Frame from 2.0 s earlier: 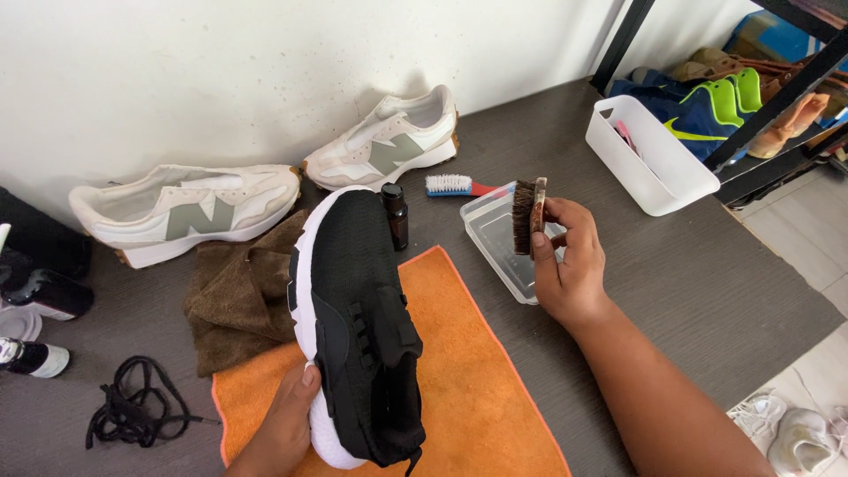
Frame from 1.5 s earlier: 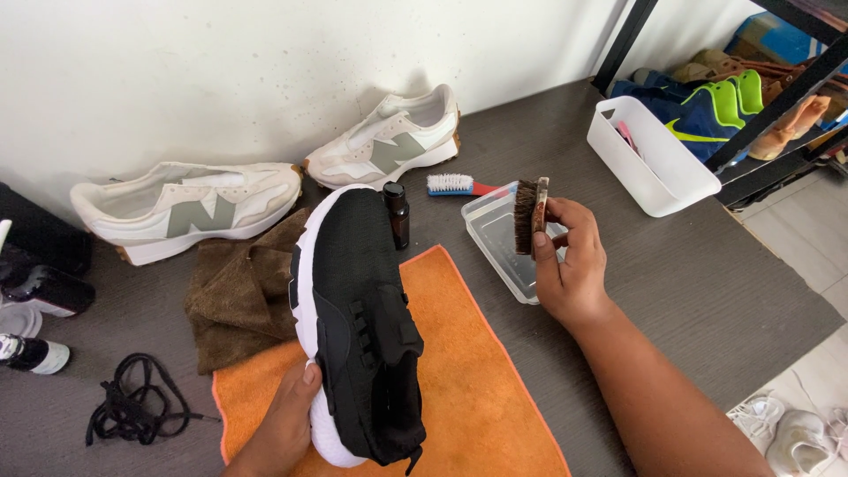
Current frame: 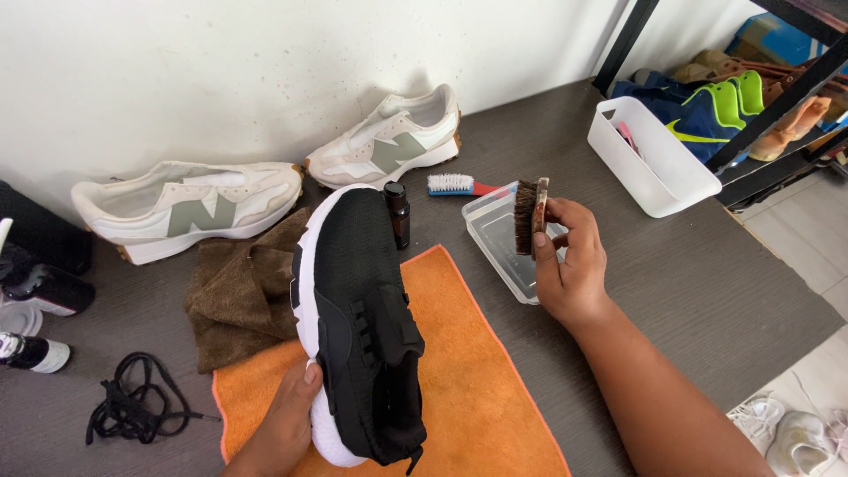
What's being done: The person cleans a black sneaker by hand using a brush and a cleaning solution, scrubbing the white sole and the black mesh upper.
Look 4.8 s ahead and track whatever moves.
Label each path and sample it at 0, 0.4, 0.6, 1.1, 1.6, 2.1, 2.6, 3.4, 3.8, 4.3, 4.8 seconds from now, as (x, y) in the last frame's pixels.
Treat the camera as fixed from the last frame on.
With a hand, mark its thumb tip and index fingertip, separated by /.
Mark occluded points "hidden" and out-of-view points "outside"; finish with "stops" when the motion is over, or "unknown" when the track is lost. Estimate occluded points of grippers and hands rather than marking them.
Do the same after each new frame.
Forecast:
wooden brush with brown bristles: (531, 216) (532, 216) (531, 217) (531, 217) (531, 218) (538, 216) (559, 210) stops
left hand: (316, 363)/(361, 372) (315, 362)/(362, 372) (315, 362)/(361, 374) (314, 364)/(335, 396) (315, 365)/(350, 388) (317, 364)/(361, 376) (316, 363)/(359, 383) (317, 365)/(358, 382) (316, 365)/(357, 383) (316, 363)/(354, 387) (316, 364)/(352, 387)
right hand: (542, 234)/(552, 206) (543, 233)/(551, 205) (543, 233)/(551, 205) (543, 234)/(552, 204) (544, 235)/(555, 206) (549, 235)/(563, 202) (566, 228)/(592, 196) (570, 227)/(591, 198) stops

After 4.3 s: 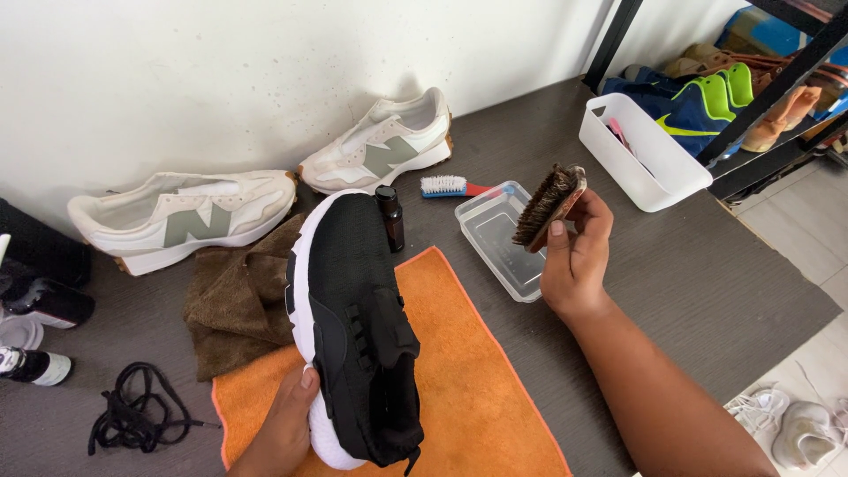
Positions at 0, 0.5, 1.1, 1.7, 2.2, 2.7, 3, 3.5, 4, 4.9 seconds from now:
left hand: (312, 367)/(351, 390) (312, 368)/(348, 390) (314, 368)/(361, 378) (312, 367)/(355, 381) (312, 368)/(345, 393) (314, 368)/(360, 375) (315, 368)/(354, 392) (314, 367)/(360, 378) stops

